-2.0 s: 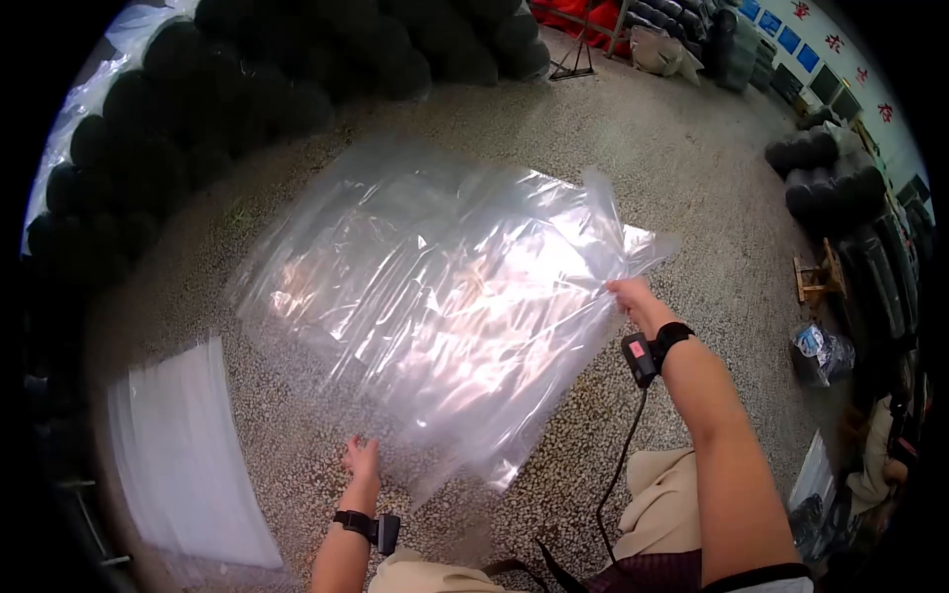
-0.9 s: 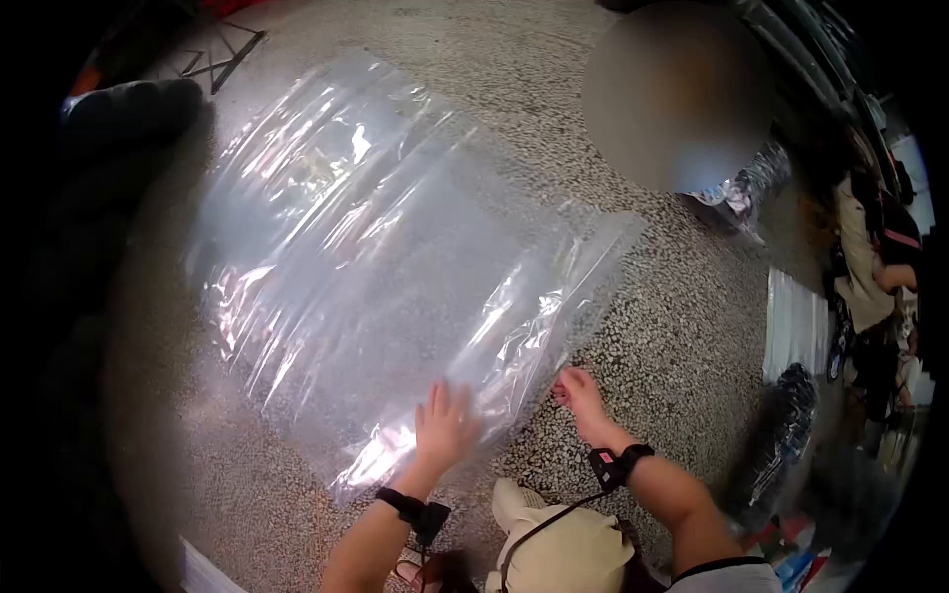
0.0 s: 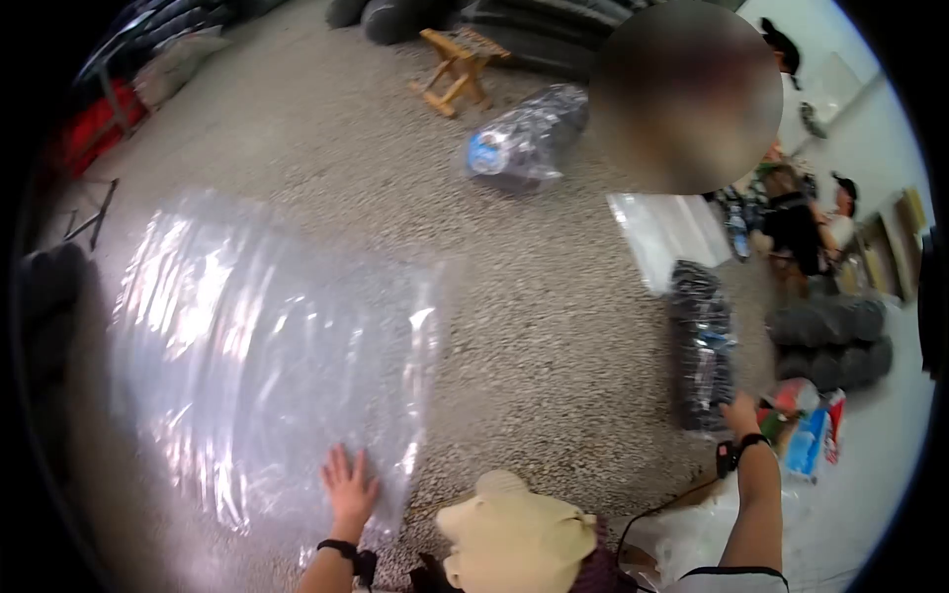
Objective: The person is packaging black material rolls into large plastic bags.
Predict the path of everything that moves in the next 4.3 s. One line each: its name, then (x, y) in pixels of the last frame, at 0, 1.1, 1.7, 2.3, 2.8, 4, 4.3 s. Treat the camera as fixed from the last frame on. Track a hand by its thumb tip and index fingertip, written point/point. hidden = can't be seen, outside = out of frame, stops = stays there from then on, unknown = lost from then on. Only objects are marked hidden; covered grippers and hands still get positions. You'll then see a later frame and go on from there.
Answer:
plastic-wrapped black roll: (701, 348) (579, 365) (576, 358) (576, 358) (576, 358) (578, 374) (533, 367)
left hand: (377, 480)/(359, 450) (357, 475)/(340, 449) (354, 455)/(326, 424) (358, 463)/(339, 433) (394, 432)/(392, 431) (375, 400)/(378, 386) (360, 384)/(370, 377)
right hand: (724, 406)/(736, 395) (570, 362)/(573, 336) (426, 449)/(422, 440) (431, 405)/(433, 404) (400, 421)/(404, 426) (626, 348)/(633, 352) (558, 376)/(577, 384)

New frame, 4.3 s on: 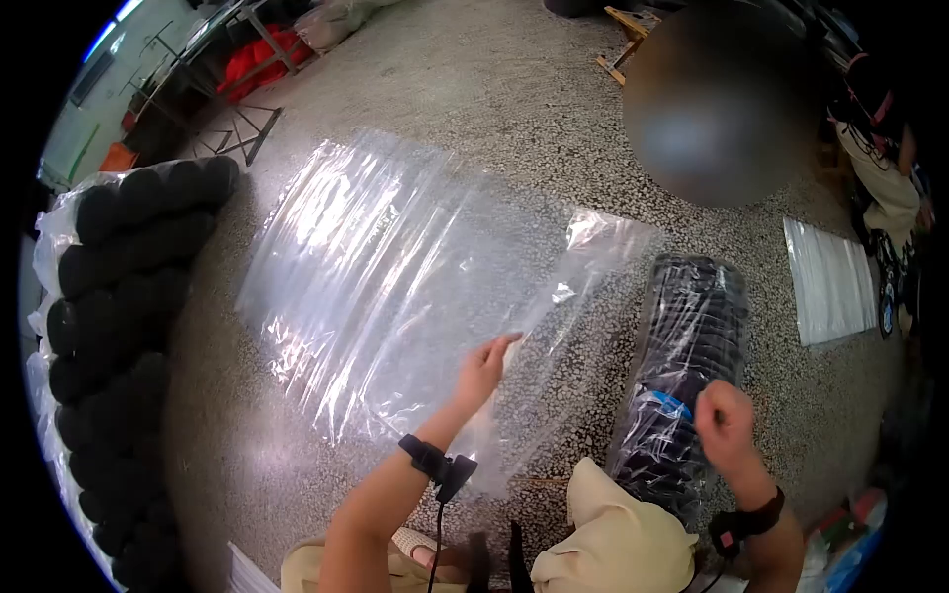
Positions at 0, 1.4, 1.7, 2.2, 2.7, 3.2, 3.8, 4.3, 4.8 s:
large clear plastic bag: (437, 296) (453, 295) (444, 302) (517, 303) (566, 329) (515, 302) (428, 257) (441, 257) (445, 256)
plastic-wrapped black roll: (682, 378) (590, 335) (570, 347) (526, 266) (547, 235) (487, 191) (354, 149) stops
plastic-wrapped black roll: (686, 137) (686, 137) (686, 137) (686, 137) (686, 137) (686, 137) (686, 137) (699, 129) (707, 144)
left hand: (507, 343)/(519, 339) (471, 270)/(487, 259) (527, 300)/(528, 292) (481, 392)/(431, 353) (467, 527)/(478, 522) (482, 479)/(494, 469) (418, 392)/(413, 372) (510, 406)/(506, 374) (501, 402)/(505, 380)
right hand: (701, 395)/(715, 410) (604, 364)/(626, 319) (582, 362)/(589, 354) (577, 232)/(574, 226) (602, 206)/(606, 211) (438, 281)/(465, 259) (485, 321)/(479, 298) (683, 175)/(699, 153) (708, 204)/(715, 206)

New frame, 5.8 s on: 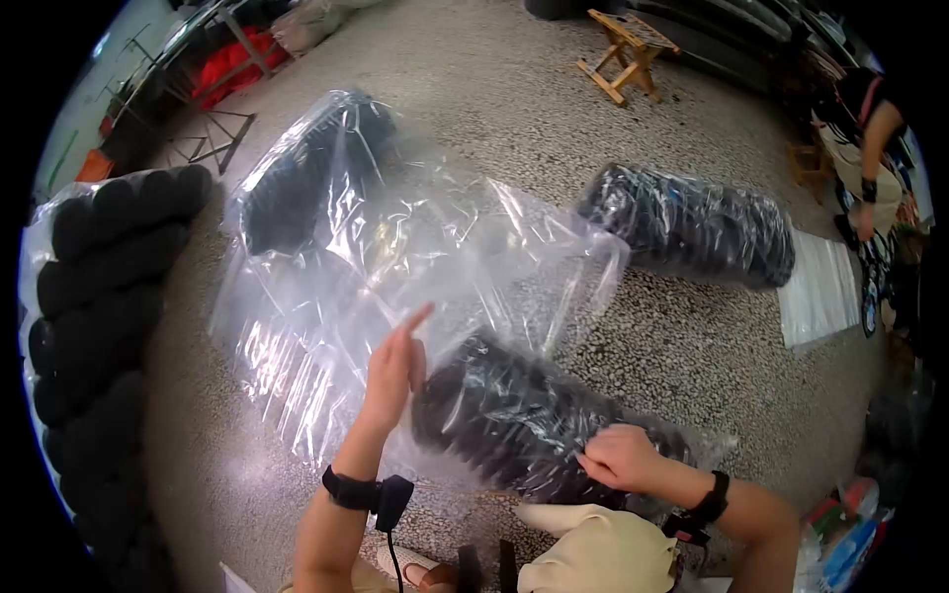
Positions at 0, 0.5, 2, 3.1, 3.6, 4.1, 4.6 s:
large clear plastic bag: (408, 267) (391, 279) (413, 281) (407, 289) (400, 292) (408, 296) (397, 310)
plastic-wrapped black roll: (541, 427) (414, 271) (346, 297) stops
plastic-wrapped black roll: (690, 225) (690, 225) (657, 224) (538, 371) (487, 331) (421, 287) (409, 325)
left hand: (413, 337)/(429, 312) (456, 478)/(456, 436) (490, 426)/(478, 400) (490, 433)/(500, 405) (486, 472)/(478, 461) (542, 495)/(547, 482) (547, 536)/(548, 526)
right hand: (583, 453)/(605, 455) (460, 234)/(458, 243) (687, 273)/(694, 271) (543, 309)/(555, 325) (571, 457)/(582, 389) (421, 413)/(419, 394) (446, 463)/(424, 448)

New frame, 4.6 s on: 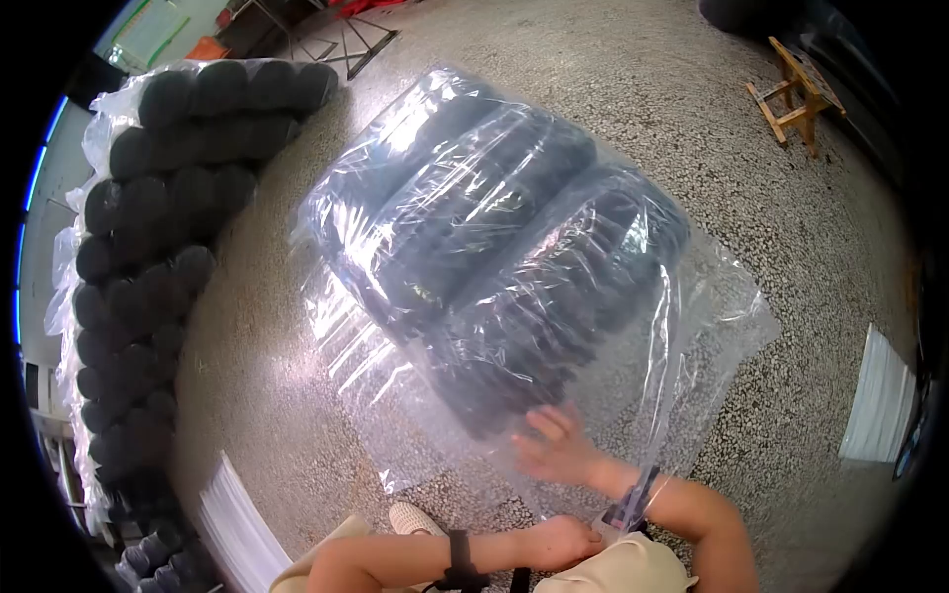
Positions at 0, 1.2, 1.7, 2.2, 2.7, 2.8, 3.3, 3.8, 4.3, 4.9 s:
large clear plastic bag: (526, 274) (509, 290) (493, 305) (515, 311) (543, 311) (553, 308) (552, 295) (582, 345) (518, 298) (489, 287)
plastic-wrapped black roll: (556, 304) (517, 365) (546, 357) (586, 324) (586, 324) (586, 324) (586, 324) (586, 324) (714, 482) (743, 425)
left hand: (584, 561)/(589, 551) (539, 522)/(540, 518) (541, 517)/(542, 514) (601, 530)/(605, 522) (564, 500)/(578, 492) (518, 428)/(531, 404) (455, 330)/(452, 298) (380, 276)/(379, 247) (485, 368)/(484, 334) (488, 369)/(489, 327)
right hand: (522, 456)/(509, 435) (646, 420)/(694, 375) (578, 407)/(582, 360) (686, 465)/(699, 446) (603, 471)/(616, 446) (588, 458)/(602, 436) (674, 437)/(673, 436) (788, 492)/(791, 485) (771, 498)/(773, 494) (808, 451)/(797, 450)

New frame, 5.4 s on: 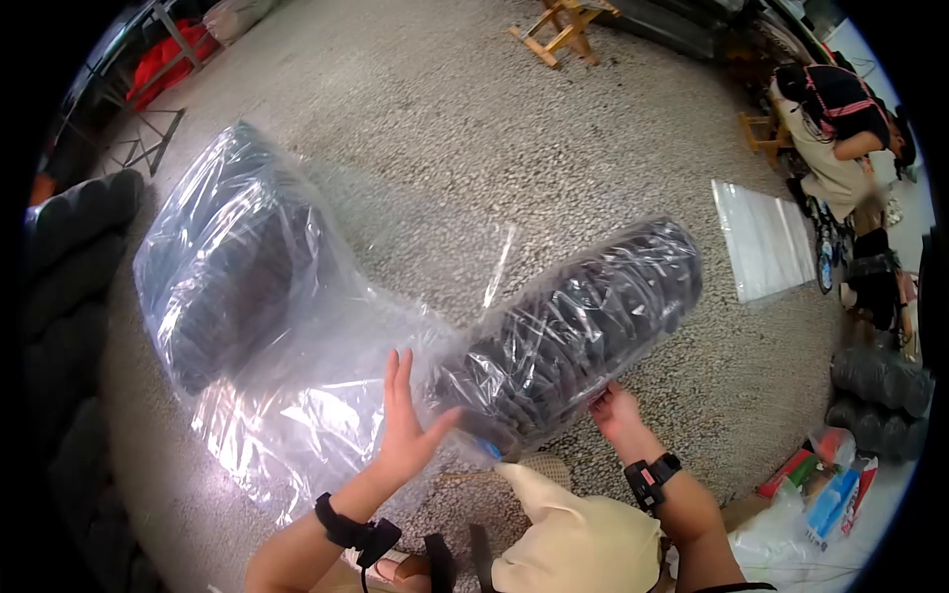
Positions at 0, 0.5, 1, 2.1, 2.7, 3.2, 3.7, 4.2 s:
plastic-wrapped black roll: (571, 334) (559, 351) (574, 349) (578, 356) (581, 367) (571, 377) (580, 369) (578, 361)
left hand: (453, 409)/(409, 353) (444, 429)/(399, 384) (493, 390)/(479, 350) (523, 375)/(465, 331) (496, 391)/(468, 330) (487, 411)/(468, 358) (511, 394)/(521, 346) (525, 397)/(562, 375)
right hand: (610, 376)/(598, 373) (571, 426)/(557, 435) (542, 451)/(530, 443) (530, 474)/(512, 457) (537, 451)/(527, 443) (553, 444)/(546, 408) (560, 441)/(563, 393) (575, 428)/(587, 379)

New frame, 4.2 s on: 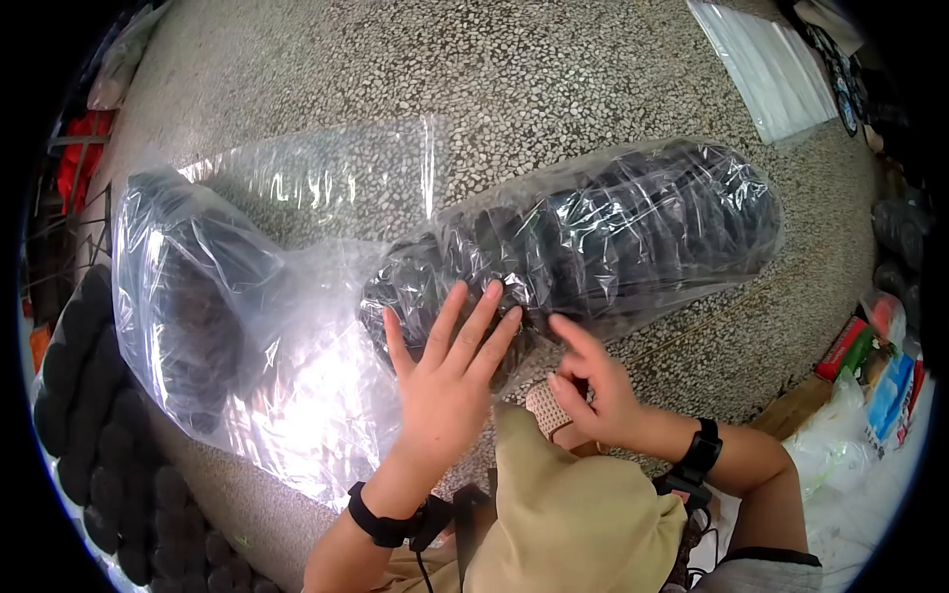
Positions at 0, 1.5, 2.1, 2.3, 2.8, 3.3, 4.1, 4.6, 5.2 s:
plastic-wrapped black roll: (575, 252) (534, 272) (526, 275) (524, 277) (515, 283) (512, 278) hidden hidden hidden
left hand: (467, 358)/(511, 315) (510, 380)/(522, 328) (530, 368)/(553, 312) (537, 363)/(560, 303) (541, 357)/(573, 305) (515, 390)/(532, 344) (306, 447)/(154, 457) unknown
right hand: (554, 383)/(556, 310) (574, 354)/(557, 313) (580, 342)/(570, 302) (600, 333)/(599, 288) (597, 331)/(595, 288) (562, 373)/(560, 321) unknown

